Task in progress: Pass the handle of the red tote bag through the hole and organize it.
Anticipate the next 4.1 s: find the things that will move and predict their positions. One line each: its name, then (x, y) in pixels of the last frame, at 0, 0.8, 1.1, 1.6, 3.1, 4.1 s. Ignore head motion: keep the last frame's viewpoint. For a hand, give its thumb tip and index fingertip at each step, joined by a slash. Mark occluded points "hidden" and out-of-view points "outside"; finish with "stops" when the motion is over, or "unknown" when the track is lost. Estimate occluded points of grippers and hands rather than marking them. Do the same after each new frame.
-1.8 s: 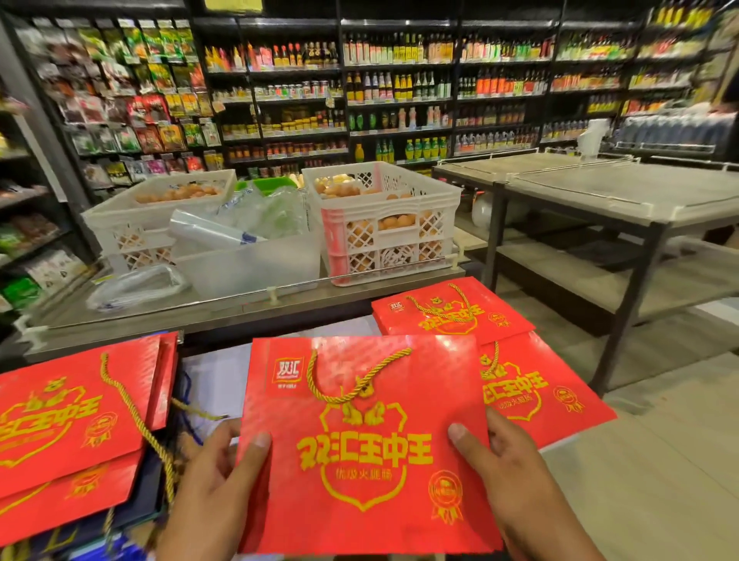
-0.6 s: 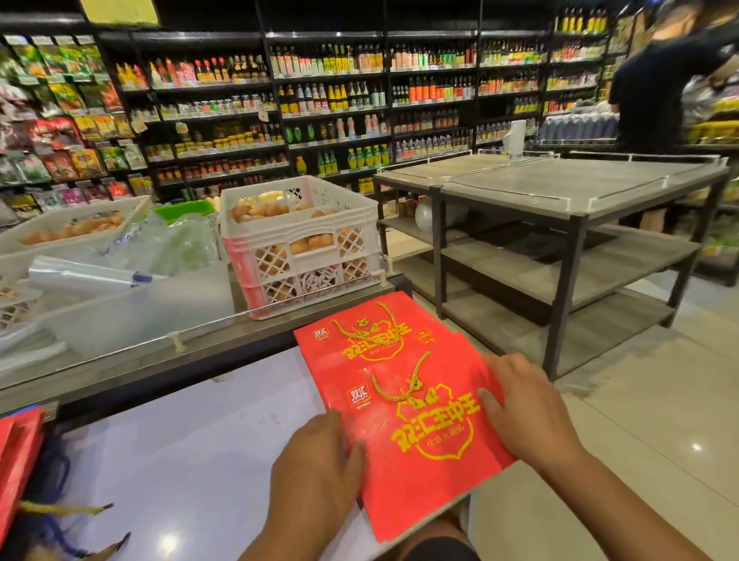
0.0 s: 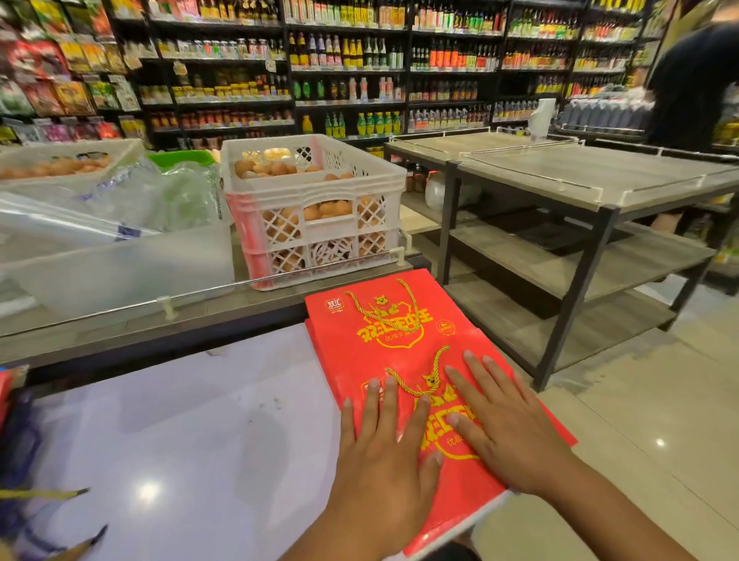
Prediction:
red paper gift bag with gold rope handles: (445, 428) (429, 428) (415, 430) stops
left hand: (438, 450)/(423, 404) (308, 446)/(316, 394) outside outside outside outside
right hand: (450, 415)/(452, 362) (385, 414)/(378, 396) (138, 483)/(116, 472) outside (293, 378)/(284, 388) (216, 496)/(200, 440)

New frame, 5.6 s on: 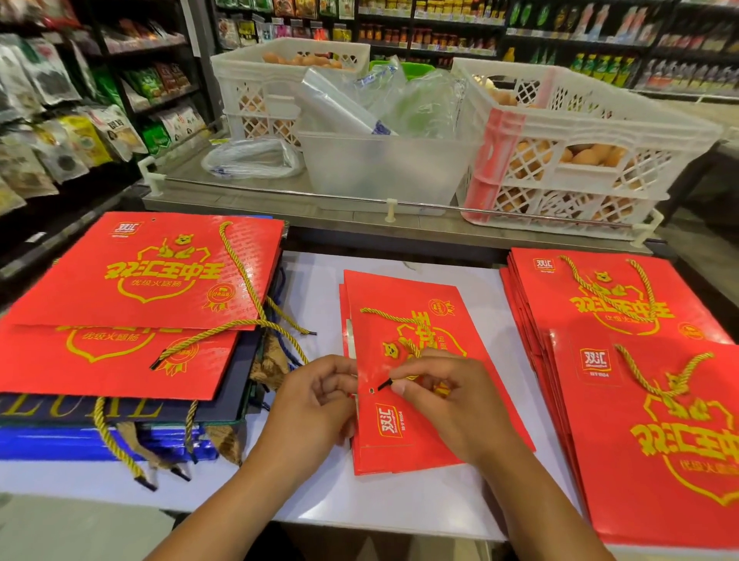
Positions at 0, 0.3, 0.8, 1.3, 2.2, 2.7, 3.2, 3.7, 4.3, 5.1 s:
red paper gift bag with gold rope handles: (425, 368) (428, 368) (429, 367) (429, 368) (430, 376) (427, 380) (426, 402) (494, 310) (419, 406) (413, 403)
left hand: (354, 396)/(369, 378) (355, 397)/(370, 377) (358, 395)/(371, 377) (363, 396)/(367, 393) (372, 393)/(360, 372) (363, 379)/(374, 374) (347, 345)/(410, 315) (315, 299)/(333, 253) (341, 412)/(354, 389) (334, 403)/(323, 399)
right hand: (393, 382)/(389, 377) (390, 387)/(384, 382) (386, 391)/(380, 386) (385, 392)/(376, 390) (399, 373)/(407, 384) (471, 366)/(473, 359) (526, 346)/(531, 311) (624, 346)/(628, 324) (403, 527)/(390, 472) (502, 308)/(485, 309)

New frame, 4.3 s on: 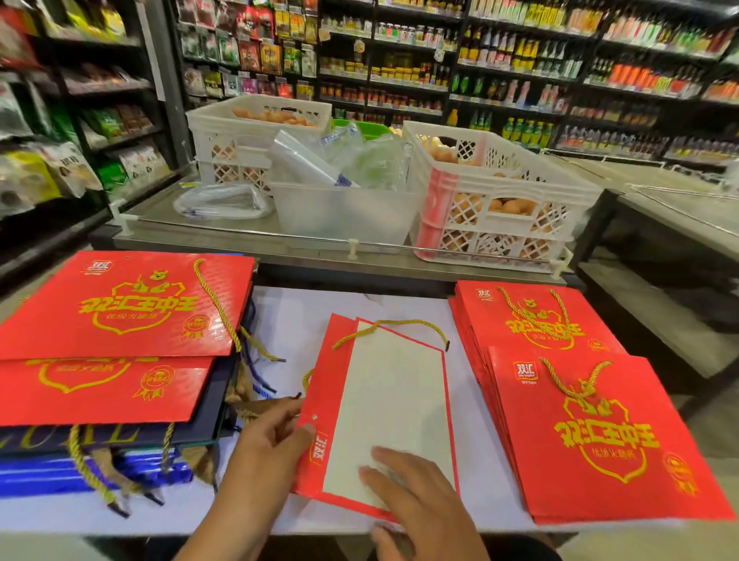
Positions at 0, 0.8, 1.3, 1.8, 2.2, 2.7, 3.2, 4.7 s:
red paper gift bag with gold rope handles: (381, 416) (376, 419) (370, 422) (372, 427) (366, 419) stops
left hand: (312, 428)/(324, 406) (305, 420)/(295, 417) (304, 423)/(297, 414) (297, 431)/(310, 408) (289, 431)/(302, 403) (309, 428)/(315, 424) (309, 429)/(319, 425) (313, 437)/(312, 399)
right hand: (369, 525)/(357, 476) (451, 332)/(436, 333) (384, 375)/(372, 375) (339, 395)/(332, 399) (331, 402)/(324, 400) (333, 410)/(329, 410) stops

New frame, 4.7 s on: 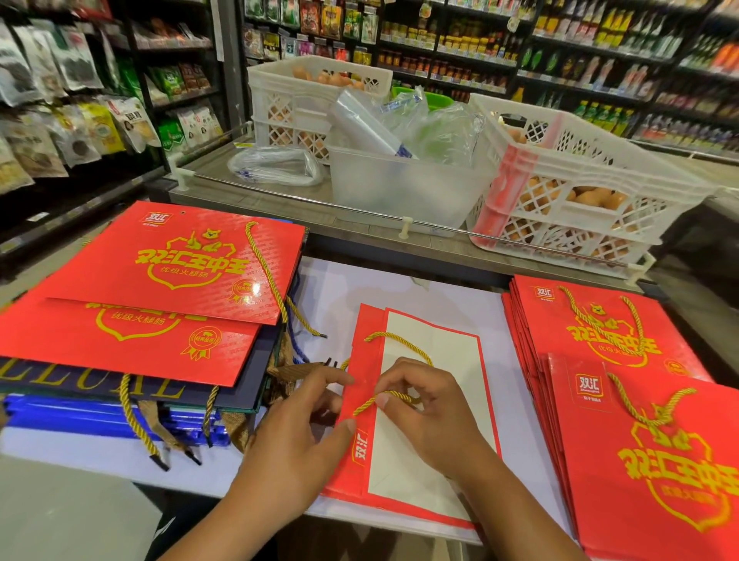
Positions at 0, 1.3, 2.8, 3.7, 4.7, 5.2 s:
red paper gift bag with gold rope handles: (413, 411) (544, 471) (649, 326) (626, 333) (620, 329) (620, 329)
red paper gift bag with gold rope handles: (187, 260) (187, 260) (187, 260) (187, 260) (242, 270) (267, 254)
left hand: (352, 421)/(355, 382) (407, 396)/(409, 379) (633, 342)/(605, 307) (600, 346)/(576, 308) (127, 262)/(105, 238) (124, 180)/(103, 153)
right hand: (376, 391)/(373, 393) (648, 542)/(636, 508) (658, 355)/(665, 328) (631, 366)/(640, 339) (255, 290)/(278, 286) (341, 253)/(337, 228)

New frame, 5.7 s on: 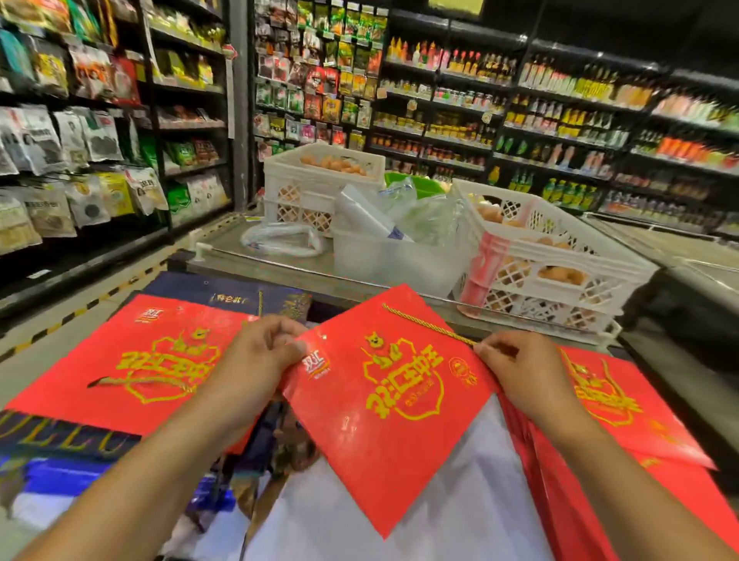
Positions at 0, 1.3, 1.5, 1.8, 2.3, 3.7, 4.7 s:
red paper gift bag with gold rope handles: (390, 393) (404, 445) (406, 445) (405, 449) (417, 453) (413, 458) (402, 462)
left hand: (305, 352)/(311, 348) (360, 468)/(358, 449) (363, 465)/(365, 446) (372, 471)/(372, 448) (350, 470)/(370, 468) (352, 475)/(374, 473) (354, 470)/(365, 463)
right hand: (477, 348)/(476, 358) (411, 457)/(411, 451) (408, 454)/(410, 445) (401, 447)/(400, 433) (387, 456)/(387, 449) (377, 470)/(373, 457) (387, 529)/(392, 485)

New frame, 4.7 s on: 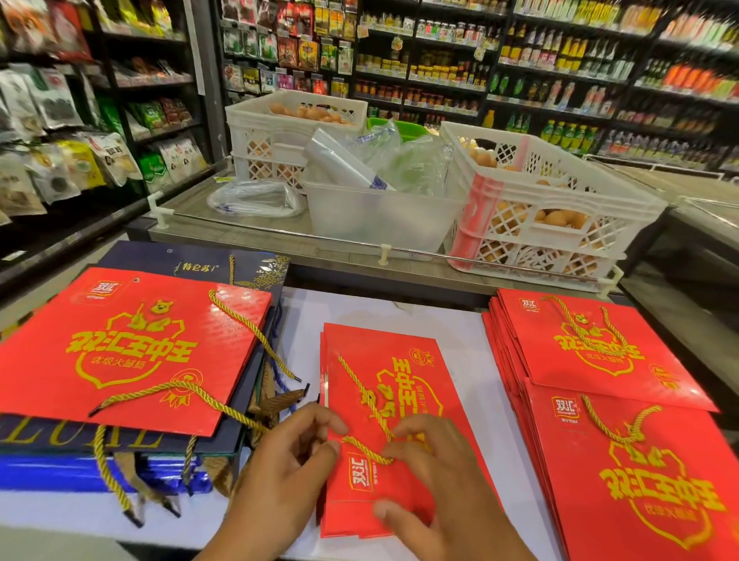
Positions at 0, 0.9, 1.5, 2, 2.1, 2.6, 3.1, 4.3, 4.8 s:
red paper gift bag with gold rope handles: (393, 426) (422, 398) (443, 379) (409, 436) (408, 436) (399, 431) (407, 418) (420, 415) (420, 418)
left hand: (338, 440)/(349, 434) (339, 445)/(324, 383) (342, 435)/(346, 454) (357, 455)/(357, 463) (354, 455)/(359, 458) (354, 451)/(354, 444) (346, 444)/(348, 439) (335, 456)/(352, 418) (354, 443)/(357, 426)

